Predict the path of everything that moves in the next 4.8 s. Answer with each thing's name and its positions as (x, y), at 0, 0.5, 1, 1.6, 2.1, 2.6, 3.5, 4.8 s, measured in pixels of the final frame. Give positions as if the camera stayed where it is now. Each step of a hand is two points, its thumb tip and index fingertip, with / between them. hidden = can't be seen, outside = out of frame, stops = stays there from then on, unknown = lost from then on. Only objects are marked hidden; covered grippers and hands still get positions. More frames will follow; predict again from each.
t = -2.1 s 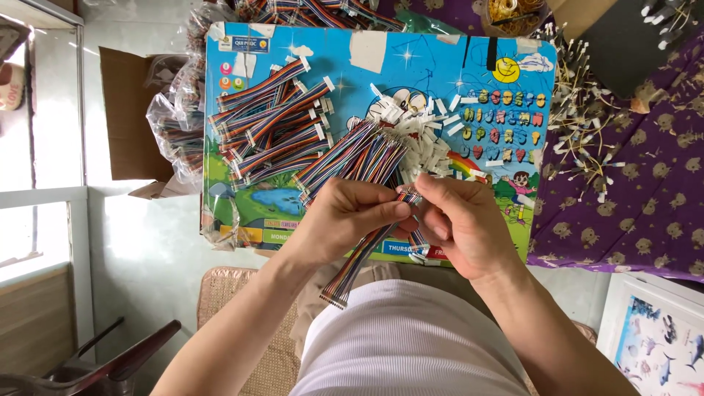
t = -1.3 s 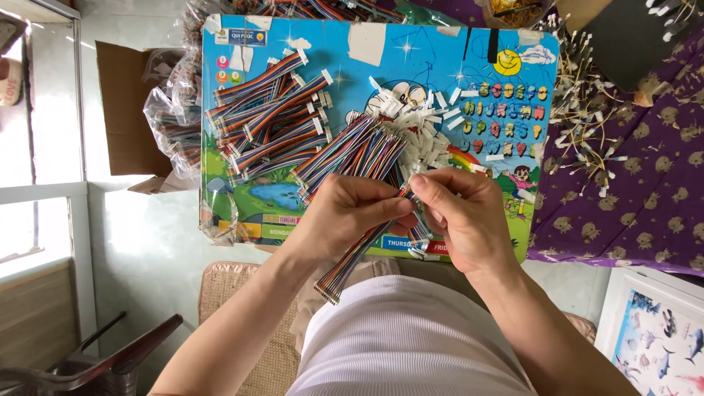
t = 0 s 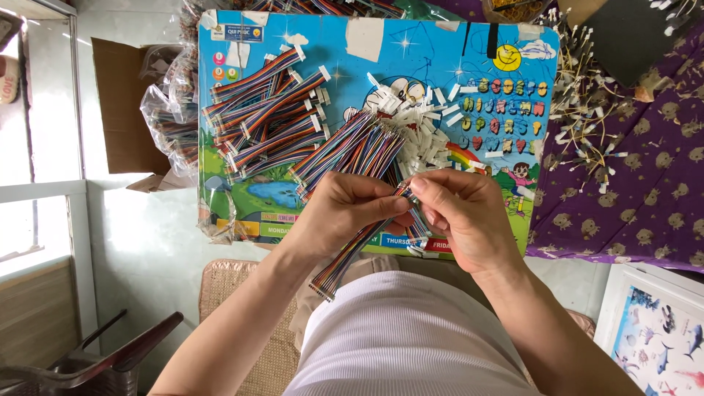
multicolored ribbon cable: (357, 242) (363, 245) (359, 250) (352, 232) (355, 243) (347, 242) (342, 234) (339, 219)
handful of white connectors: (433, 219) (438, 226) (443, 234) (435, 217) hidden hidden hidden (447, 216)
left hand: (411, 206)/(410, 217) (414, 215)/(408, 227) (408, 216)/(405, 224) (398, 203)/(404, 209) (402, 229)/(405, 234) (397, 239)/(400, 239) (396, 235)/(399, 232) (396, 217)/(392, 231)
right hand: (417, 183)/(410, 180) (409, 185)/(402, 188) (420, 183)/(417, 227) (428, 195)/(410, 183) (410, 206)/(401, 207) (420, 223)/(406, 214) (419, 225)/(407, 211) (406, 215)/(403, 207)

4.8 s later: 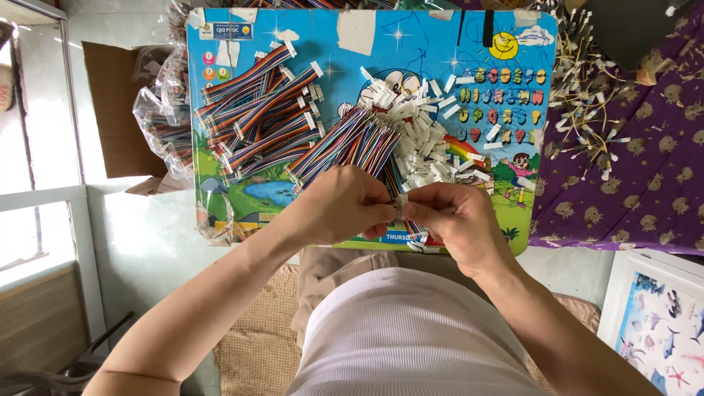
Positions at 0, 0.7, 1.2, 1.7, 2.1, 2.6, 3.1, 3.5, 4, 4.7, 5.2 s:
left hand: (393, 213)/(389, 226) (393, 209)/(394, 225) (383, 199)/(387, 191) (382, 204)/(387, 203) (386, 199)/(372, 209) (387, 202)/(382, 207) (384, 207)/(378, 217) (375, 200)/(375, 213) (383, 199)/(383, 208) (387, 193)/(381, 197) (387, 186)/(375, 198)
right hand: (404, 210)/(401, 202) (400, 202)/(395, 195) (407, 203)/(397, 197) (406, 207)/(392, 207) (407, 209)/(394, 206) (409, 206)/(396, 201) (400, 209)/(387, 209) (401, 212)/(392, 208) (397, 209)/(390, 206) (411, 199)/(399, 205) (415, 191)/(401, 199)

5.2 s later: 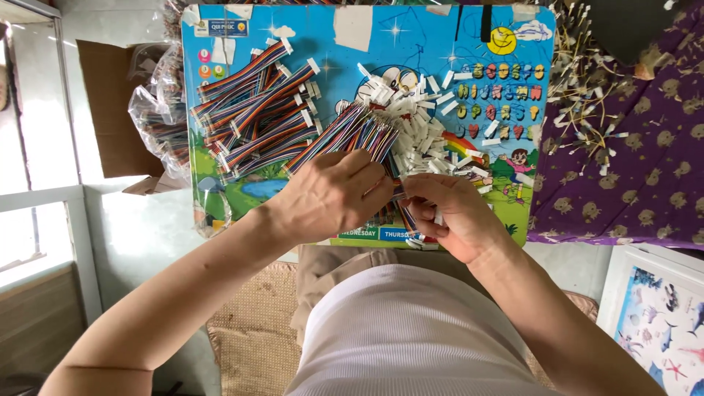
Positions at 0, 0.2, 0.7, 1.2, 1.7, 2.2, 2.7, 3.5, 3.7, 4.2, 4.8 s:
multicolored ribbon cable: (328, 207) (328, 206) (326, 193) (329, 188) (326, 192) (332, 172) (327, 179) (330, 183) (335, 184) (323, 187) (248, 57)
white plastic connector: (403, 191) (402, 189) (400, 187) (403, 188) (396, 192) (405, 181) (402, 183) (404, 183) (401, 186) (388, 182) (294, 36)
handful of white connectors: (439, 217) (437, 218) (435, 221) hidden hidden hidden hidden hidden hidden hidden (438, 199)
left hand: (383, 182)/(371, 195) (377, 180)/(369, 198) (389, 191)/(367, 194) (390, 183)/(381, 186) (382, 194)/(382, 203) (387, 194)/(384, 166) (386, 192)/(376, 195) (386, 196)/(386, 196) (381, 198)/(381, 191) (374, 186)/(370, 192) (356, 227)/(364, 203)
right hand: (411, 187)/(397, 195) (412, 191)/(398, 197) (405, 192)/(394, 193) (406, 194)/(395, 189) (397, 194)/(392, 189) (408, 184)/(399, 174) (407, 189)/(396, 185) (409, 189)/(399, 183) (405, 189)/(397, 183) (388, 187)/(384, 175) (427, 165)/(410, 173)

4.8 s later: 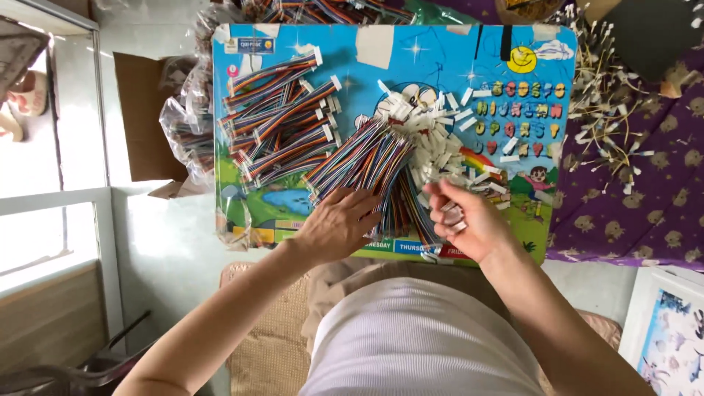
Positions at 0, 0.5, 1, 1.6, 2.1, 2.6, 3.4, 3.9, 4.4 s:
multicolored ribbon cable: hidden (403, 197) (413, 196) (389, 191) (404, 256) (396, 258) (386, 261) (364, 247) (359, 262)
handful of white connectors: (453, 216) hidden hidden hidden hidden hidden hidden (442, 240) hidden
left hand: (370, 240)/(379, 216) (389, 229)/(391, 221) (424, 243)/(409, 264) (391, 140)/(396, 153) (434, 236)/(433, 242) (433, 237)/(426, 248) (429, 237)/(423, 248) (406, 210)/(412, 218) (403, 256)/(403, 263)
right hand: (442, 181)/(425, 189) (413, 242)/(410, 258) (426, 252)/(420, 256) (425, 266)/(424, 279) (436, 202)/(419, 219) (431, 191)/(420, 208) (419, 199)/(412, 221) (435, 206)/(412, 179) (418, 245)/(402, 223)

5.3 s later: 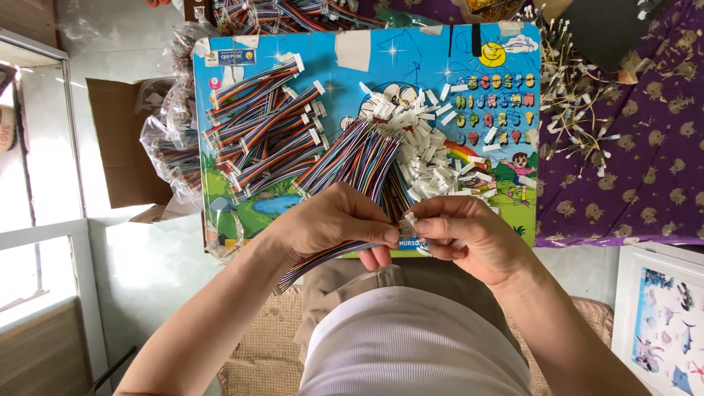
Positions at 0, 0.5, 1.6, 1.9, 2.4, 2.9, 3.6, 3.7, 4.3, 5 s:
multicolored ribbon cable: (339, 250) (336, 248) (340, 231) (339, 236) (346, 230) (344, 226) (343, 224) (344, 224) (344, 224) (350, 216)
white plastic connector: (410, 222) (410, 226) (410, 211) (408, 209) (409, 211) (409, 209) (402, 210) (403, 210) (403, 214) (404, 208)
left hand: (399, 242)/(399, 243) (399, 239)/(400, 241) (401, 222)/(396, 235) (400, 218)/(404, 236) (390, 204)/(394, 225) (396, 216)/(395, 238) (388, 215)/(384, 234) (395, 218)/(388, 238) (393, 219)/(389, 242) (390, 215)/(384, 227)
right hand: (420, 226)/(408, 213) (417, 229)/(405, 217) (407, 217)/(409, 208) (411, 217)/(410, 204) (413, 218)/(407, 206) (411, 215)/(409, 204) (404, 215)/(402, 207) (405, 215)/(403, 205) (402, 219)/(402, 211) (409, 214)/(404, 203)

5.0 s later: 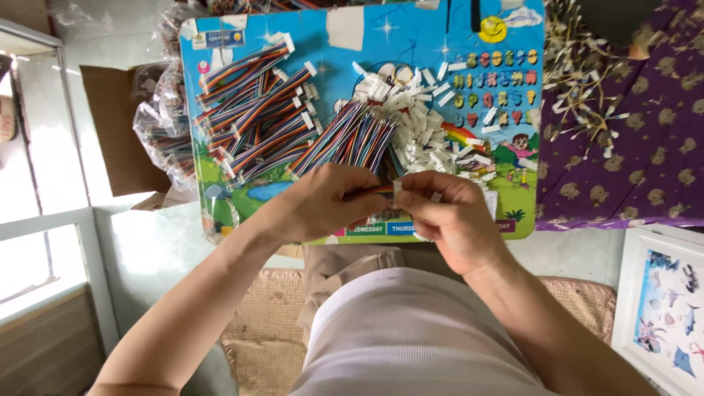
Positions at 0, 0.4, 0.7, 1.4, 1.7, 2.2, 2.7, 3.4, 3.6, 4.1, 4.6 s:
multicolored ribbon cable: (341, 201) (341, 201) (332, 195) (327, 207) (326, 209) (329, 207) (327, 203) (337, 194) (341, 194) (342, 200) (347, 203)
white plastic connector: (397, 192) (396, 192) (403, 183) (397, 192) (397, 191) (401, 187) (398, 190) (412, 183) (412, 183) (410, 184) (406, 185)
left hand: (381, 200)/(375, 212) (381, 200)/(378, 207) (376, 189)/(380, 181) (382, 196)/(374, 200) (382, 194)/(375, 193) (388, 202)/(383, 203) (388, 201)/(373, 201) (390, 196)/(378, 205) (386, 196)/(374, 205) (388, 197)/(380, 203) (389, 196)/(387, 202)
right hand: (401, 198)/(397, 187) (399, 200)/(395, 190) (405, 189)/(396, 182) (398, 197)/(396, 188) (398, 195)/(395, 188) (407, 193)/(398, 192) (402, 194)/(397, 195) (412, 188)/(409, 182) (414, 188)/(411, 181) (413, 191)/(410, 185) (408, 189)/(403, 181)

